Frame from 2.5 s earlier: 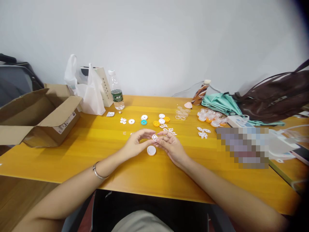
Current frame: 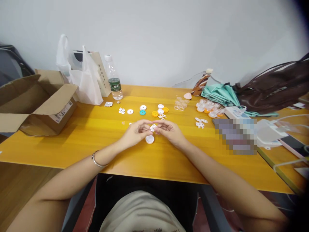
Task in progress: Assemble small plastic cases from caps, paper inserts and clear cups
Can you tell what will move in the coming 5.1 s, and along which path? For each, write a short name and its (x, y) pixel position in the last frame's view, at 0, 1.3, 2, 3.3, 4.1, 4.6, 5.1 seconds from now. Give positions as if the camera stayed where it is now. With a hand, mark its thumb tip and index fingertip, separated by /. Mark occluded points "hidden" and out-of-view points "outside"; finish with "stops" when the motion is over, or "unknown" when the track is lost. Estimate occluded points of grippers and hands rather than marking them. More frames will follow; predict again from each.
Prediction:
white and orange round cap: (150, 139) (150, 140) (150, 138) (165, 124) (156, 133) stops
printed paper insert: (153, 128) (149, 137) (150, 136) (165, 120) (155, 129) stops
left hand: (153, 133)/(154, 124) (152, 144)/(150, 138) (151, 141)/(150, 137) (181, 105)/(179, 98) (153, 127)/(153, 118) (154, 131)/(154, 123) (154, 128)/(158, 122)
right hand: (155, 129)/(153, 123) (151, 138)/(149, 137) (151, 136)/(150, 126) (161, 127)/(161, 115) (153, 138)/(156, 121) stops

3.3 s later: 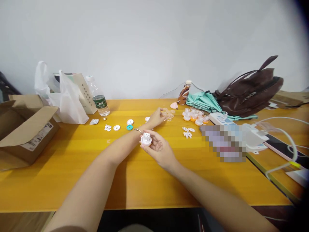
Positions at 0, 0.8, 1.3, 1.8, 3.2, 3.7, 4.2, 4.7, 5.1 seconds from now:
white and orange round cap: (146, 141) (138, 151) stops
printed paper insert: (146, 137) (138, 146) stops
clear plastic cup: hidden (131, 140) (135, 142) (136, 144) (136, 146) (136, 144) stops
left hand: (166, 116)/(163, 110) (134, 146)/(133, 136) (136, 149)/(136, 140) (135, 147)/(139, 139) (134, 148)/(137, 135) (132, 145)/(136, 135) (132, 143)/(138, 141) stops
right hand: (142, 145)/(143, 131) (136, 157)/(139, 138) (136, 157)/(139, 138) (136, 157)/(138, 138) (135, 158)/(137, 137) (137, 156)/(138, 137) (136, 156)/(140, 135) stops

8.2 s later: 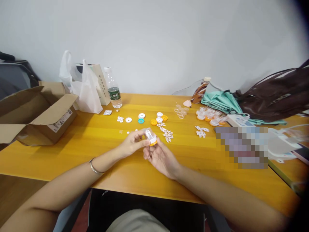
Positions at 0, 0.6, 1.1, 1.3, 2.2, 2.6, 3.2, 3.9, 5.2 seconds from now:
white and orange round cap: (153, 142) (153, 143) (153, 145) (148, 147) hidden hidden hidden hidden hidden
left hand: (150, 142)/(155, 138) (152, 144)/(155, 138) (151, 141)/(153, 136) (149, 142)/(155, 133) (134, 132)/(141, 126) (134, 134)/(140, 126) (110, 115)/(115, 109) (113, 109)/(117, 106) (117, 114)/(118, 111)
right hand: (157, 137)/(148, 141) (157, 135)/(150, 138) (156, 137)/(149, 143) (153, 142)/(147, 145) (205, 121)/(211, 117) (206, 122)/(212, 116) (208, 110)/(210, 111) (196, 114)/(197, 111) (217, 111)/(241, 99)

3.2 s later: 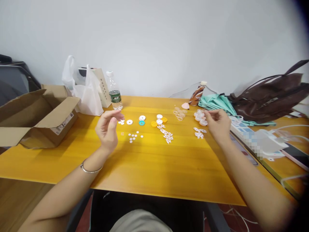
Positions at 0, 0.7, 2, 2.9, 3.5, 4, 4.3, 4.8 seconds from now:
small white round plastic piece: hidden hidden hidden hidden hidden (118, 124) (125, 125) (134, 133)
left hand: (115, 119)/(119, 112) (116, 112)/(120, 109) (118, 116)/(119, 113) (116, 122)/(117, 121) (117, 125)/(119, 122) (119, 124)/(118, 124) (126, 125)/(124, 126) (155, 153)/(153, 153)
right hand: (205, 113)/(207, 114) (193, 116)/(195, 114) (213, 114)/(234, 103) (180, 124)/(186, 112) (177, 126)/(180, 116) (179, 125)/(183, 114) (197, 120)/(216, 107) (185, 122)/(187, 120)

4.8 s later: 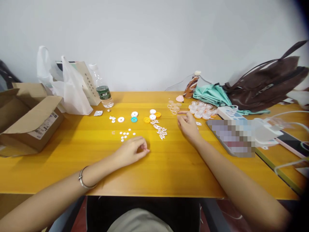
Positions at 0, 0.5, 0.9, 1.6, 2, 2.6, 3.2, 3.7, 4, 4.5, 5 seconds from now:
small white round plastic piece: (125, 131) (135, 141) (146, 149) (145, 149) (146, 149) (147, 150) (147, 148) stops
left hand: (148, 150)/(145, 150) (146, 152)/(145, 152) (146, 150)/(146, 150) (147, 150)/(148, 150) (147, 151)/(148, 150) (147, 150)/(147, 150) (146, 149)/(148, 149) (144, 146)/(146, 143) (142, 141)/(144, 138) (130, 122)/(131, 119) (122, 119)/(122, 120)
right hand: (178, 115)/(181, 113) (179, 118)/(186, 120) (183, 113)/(191, 119) (174, 116)/(182, 122) (176, 113)/(183, 120) (179, 112)/(186, 119) (175, 115)/(182, 121) stops

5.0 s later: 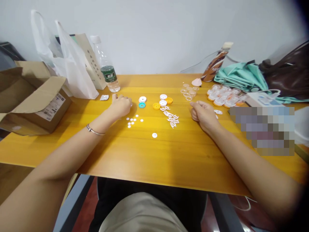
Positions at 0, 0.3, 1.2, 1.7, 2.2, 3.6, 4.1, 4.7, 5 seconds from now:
white disc with center hole: (131, 104) (151, 122) (154, 135) (153, 134) stops
left hand: (130, 104)/(130, 105) (151, 123)/(154, 121) (156, 135)/(156, 135) (135, 114)/(136, 114) (137, 116)/(138, 116) (119, 117)/(119, 119) (120, 116)/(120, 117) (141, 127)/(142, 127) (142, 129)/(144, 127)

